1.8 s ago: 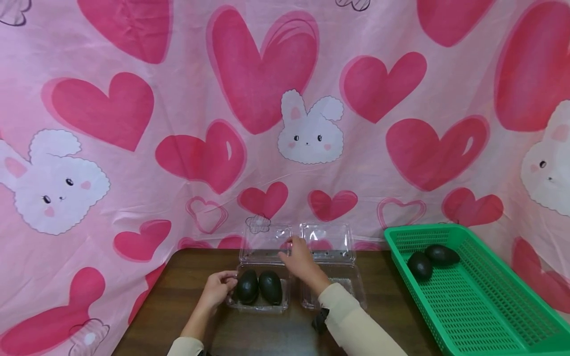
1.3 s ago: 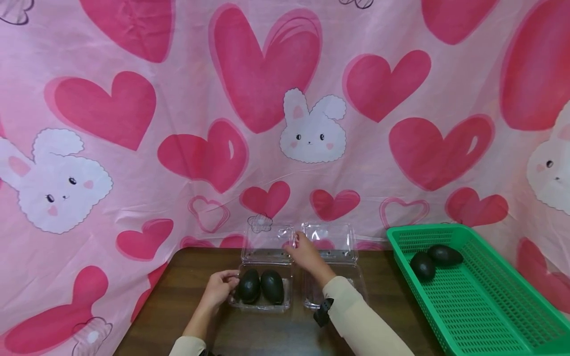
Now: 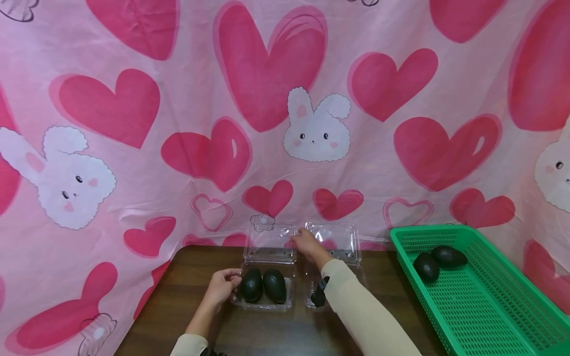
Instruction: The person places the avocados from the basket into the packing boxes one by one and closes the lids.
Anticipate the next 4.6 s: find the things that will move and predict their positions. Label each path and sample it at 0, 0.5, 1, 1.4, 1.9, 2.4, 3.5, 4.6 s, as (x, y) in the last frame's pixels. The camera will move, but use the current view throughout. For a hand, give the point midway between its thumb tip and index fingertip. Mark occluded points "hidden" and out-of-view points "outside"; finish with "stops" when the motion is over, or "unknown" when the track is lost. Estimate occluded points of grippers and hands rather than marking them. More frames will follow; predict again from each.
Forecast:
left hand: (239, 279) (239, 280) (239, 278) (240, 278) (240, 279) (239, 278) (230, 268) (233, 289)
right hand: (295, 234) (294, 234) (293, 227) (290, 224) (286, 231) (284, 241) (281, 276) (283, 304)

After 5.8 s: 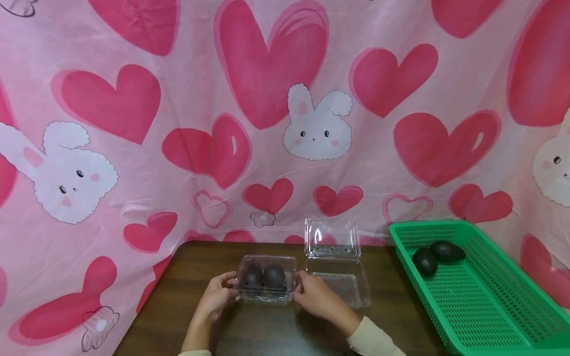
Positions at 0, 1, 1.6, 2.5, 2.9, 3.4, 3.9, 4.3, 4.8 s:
left hand: (235, 286) (236, 288) (236, 288) (234, 283) (233, 264) (261, 259) (292, 264) (304, 269) (312, 271)
right hand: (294, 289) (292, 284) (292, 285) (293, 283) (301, 278) (324, 274) (351, 272) (371, 275) (400, 263)

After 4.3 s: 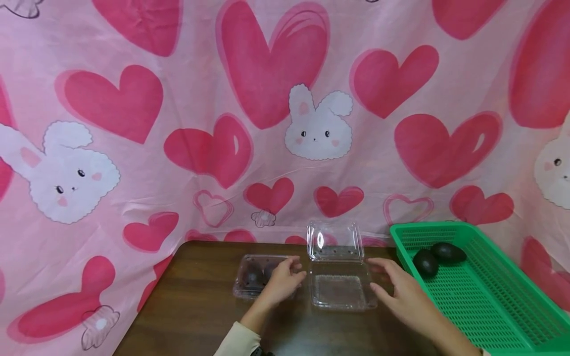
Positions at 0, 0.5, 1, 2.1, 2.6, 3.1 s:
left hand: (304, 270) (312, 272) (315, 276) (313, 279) (314, 281) (318, 284)
right hand: (371, 276) (400, 264) (420, 250) (442, 247) (438, 260) (436, 257)

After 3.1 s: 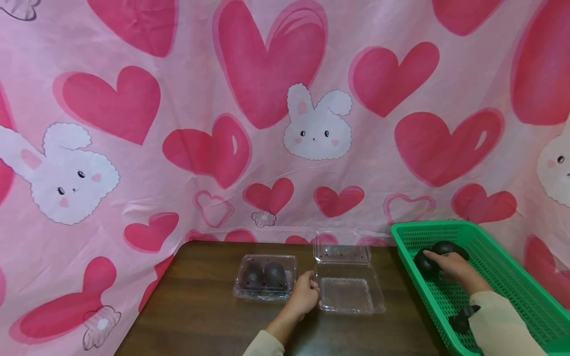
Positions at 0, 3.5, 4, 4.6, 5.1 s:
dark avocado: (427, 263) hidden hidden (420, 253) (423, 243)

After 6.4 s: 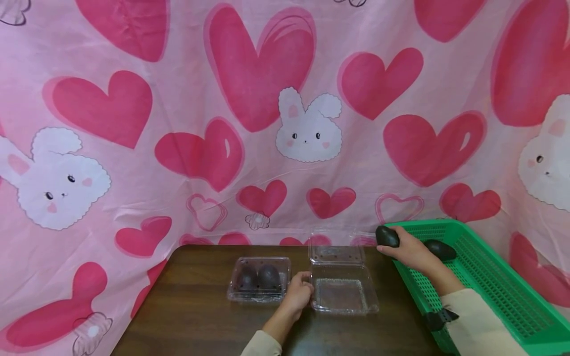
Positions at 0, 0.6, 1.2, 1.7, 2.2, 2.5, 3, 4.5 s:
dark avocado: (387, 237) (365, 247) (346, 263) (338, 275) (331, 282) (329, 285) stops
right hand: (386, 240) (361, 251) (343, 269) (336, 279) (330, 284) (328, 286) (328, 287) (350, 270)

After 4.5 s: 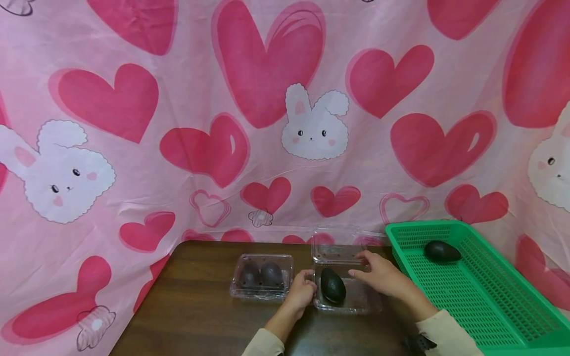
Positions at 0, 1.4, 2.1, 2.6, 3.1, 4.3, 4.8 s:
right hand: (354, 269) (417, 234) (433, 243) (438, 247) (437, 249) (438, 257) (440, 258)

